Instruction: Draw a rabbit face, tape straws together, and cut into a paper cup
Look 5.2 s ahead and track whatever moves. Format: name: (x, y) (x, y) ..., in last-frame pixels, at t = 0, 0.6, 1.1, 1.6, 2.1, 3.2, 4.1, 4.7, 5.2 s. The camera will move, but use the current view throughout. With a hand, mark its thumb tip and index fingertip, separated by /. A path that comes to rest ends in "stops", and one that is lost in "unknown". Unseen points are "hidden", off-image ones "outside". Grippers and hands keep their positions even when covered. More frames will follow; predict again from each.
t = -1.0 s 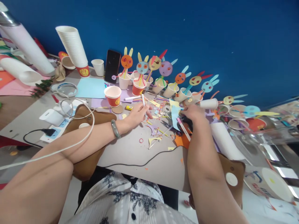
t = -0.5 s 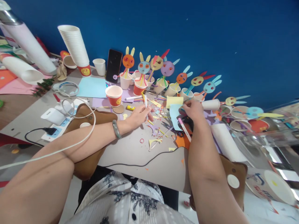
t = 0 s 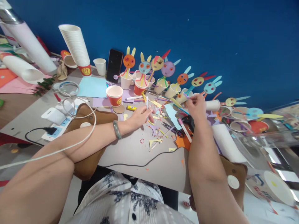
short white straw: (147, 103) (148, 104) (147, 105) (147, 104) (149, 102) (150, 104) (156, 110) stops
purple paper strips: (180, 105) (171, 101) (200, 92) (186, 90) (165, 95) (163, 107) (163, 108) (170, 102) (165, 103)
yellow paper square: (176, 103) (177, 104) (176, 98) (178, 109) stops
left hand: (152, 108)/(155, 113) (153, 111)/(155, 115) (151, 105)/(154, 114) (152, 104)/(154, 111) (154, 102)/(152, 112) (156, 107)/(159, 114) (160, 115)/(152, 125) (158, 117)/(158, 124) (158, 117)/(158, 127)
right hand: (188, 100)/(190, 98) (177, 106)/(177, 105) (188, 99)/(189, 99) (190, 98)/(193, 99) (154, 112)/(160, 119) (168, 94)/(159, 108) (157, 107)/(159, 109) (160, 105)/(162, 107) (154, 111)/(158, 111)

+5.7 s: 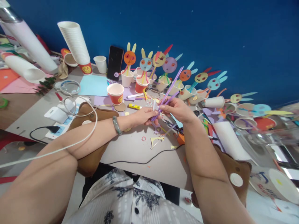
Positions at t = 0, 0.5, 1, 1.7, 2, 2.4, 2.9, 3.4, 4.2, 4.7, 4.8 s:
short white straw: (154, 106) (154, 108) (151, 104) (152, 105) (154, 99) (160, 107) (146, 91) (150, 96) (154, 101) (156, 102) (155, 103)
purple paper strips: (167, 97) (171, 96) (176, 92) (177, 91) (182, 94) (163, 108) (173, 107) (166, 109) (162, 111) (156, 112) (156, 113)
left hand: (159, 112)/(159, 119) (160, 112)/(162, 120) (157, 106)/(158, 114) (157, 107)/(158, 114) (153, 105)/(151, 113) (154, 109)/(150, 109) (150, 95)/(155, 101) (154, 97)/(158, 109) (156, 95)/(158, 96) (158, 98)/(154, 100) (159, 98)/(153, 97)
right hand: (158, 107)/(159, 105) (163, 101)/(164, 103) (165, 98)/(166, 100) (163, 97)/(165, 100) (204, 85)/(217, 78) (163, 110)/(163, 113) (170, 95)/(169, 96) (164, 96)/(167, 97) (162, 96)/(164, 97) (157, 100)/(160, 100) (156, 101)/(158, 102)

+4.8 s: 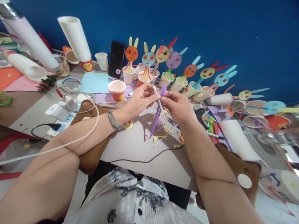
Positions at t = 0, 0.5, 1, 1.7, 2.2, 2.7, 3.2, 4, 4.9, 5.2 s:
short white straw: (158, 100) (157, 100) (154, 101) (155, 95) (147, 94) (140, 93) (138, 93) hidden hidden hidden
purple paper strips: (158, 110) (157, 112) (154, 112) (151, 115) (146, 114) (145, 113) (149, 118) (153, 117) (151, 112) (156, 115)
left hand: (162, 95)/(156, 93) (166, 97)/(164, 98) (163, 95)/(157, 100) (163, 96)/(159, 102) (160, 96)/(159, 96) (166, 96)/(164, 100) (165, 97)/(162, 101) (167, 94)/(160, 104) (163, 90)/(158, 100) (161, 93)/(161, 100)
right hand: (159, 97)/(161, 99) (158, 100)/(159, 102) (155, 100)/(158, 103) (151, 103)/(153, 106) (152, 101)/(152, 106) (151, 102)/(152, 108) (151, 106)/(155, 111) (151, 106)/(151, 109) (150, 111)/(155, 116) (151, 113)/(155, 113)

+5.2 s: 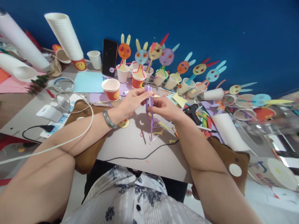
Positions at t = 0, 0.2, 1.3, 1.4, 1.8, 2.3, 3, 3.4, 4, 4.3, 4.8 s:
purple paper strips: (151, 112) (151, 108) (148, 103) (150, 102) (149, 106) (148, 112) (148, 112) (148, 110) (147, 107) (146, 108) (149, 107)
narrow yellow paper strip: hidden hidden hidden hidden hidden (158, 107) (156, 93) (161, 94) (152, 103) (150, 102) (150, 98)
left hand: (155, 90)/(155, 96) (156, 90)/(154, 97) (132, 72)/(135, 84) (133, 72)/(135, 84) (144, 77)/(142, 89) (148, 90)/(148, 96) (150, 91)/(152, 96) (151, 91)/(152, 96) (154, 90)/(153, 97) (156, 92)/(153, 98) (153, 86)/(152, 93)
right hand: (145, 110)/(150, 110) (147, 110)/(152, 110) (164, 112)/(164, 112) (161, 120)/(162, 119) (160, 123)/(162, 122) (157, 114)/(159, 110) (157, 102)/(157, 95) (154, 95)/(158, 105) (147, 102)/(157, 111) (146, 104)/(156, 110) (150, 108)/(155, 110)

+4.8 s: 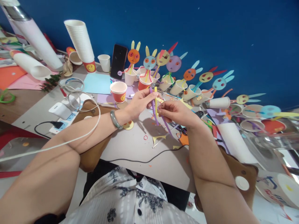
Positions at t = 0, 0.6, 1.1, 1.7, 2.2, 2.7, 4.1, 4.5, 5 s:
purple paper strips: (155, 111) (157, 114) (158, 117) (156, 117) (151, 121) (150, 125) (153, 123) (149, 123) (149, 123)
narrow yellow paper strip: (156, 102) (156, 102) (154, 113) (152, 112) (152, 117) (153, 119) (154, 123) hidden hidden
left hand: (160, 91)/(159, 97) (163, 95)/(158, 102) (166, 96)/(152, 106) (167, 97)/(160, 103) (164, 101)/(161, 106) (167, 104)/(164, 109) (169, 118)/(168, 119) (169, 117)/(170, 117) (170, 110)/(166, 115)
right hand: (156, 112)/(160, 114) (154, 105)/(156, 110) (153, 105)/(156, 111) (152, 108)/(160, 115) (164, 99)/(159, 94) (162, 100)/(160, 98) (163, 105)/(165, 107) (163, 105)/(165, 106) (161, 105)/(160, 96)

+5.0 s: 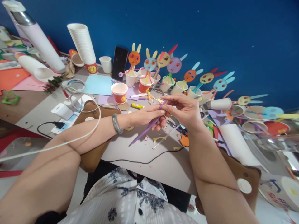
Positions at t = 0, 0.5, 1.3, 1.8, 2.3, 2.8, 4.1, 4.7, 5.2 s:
purple paper strips: (149, 124) (150, 125) (149, 124) (148, 126) (163, 104) (149, 120) stops
left hand: (170, 111)/(166, 116) (170, 112)/(165, 118) (172, 110)/(167, 121) (172, 112)/(167, 120) (170, 110)/(165, 118) (170, 105)/(165, 113) stops
right hand: (161, 106)/(160, 97) (160, 107)/(160, 98) (162, 106)/(161, 100) (163, 106)/(166, 108) (162, 106)/(166, 108) (165, 102)/(160, 95) (162, 102)/(158, 99) (162, 103)/(158, 101) (164, 101)/(165, 104)

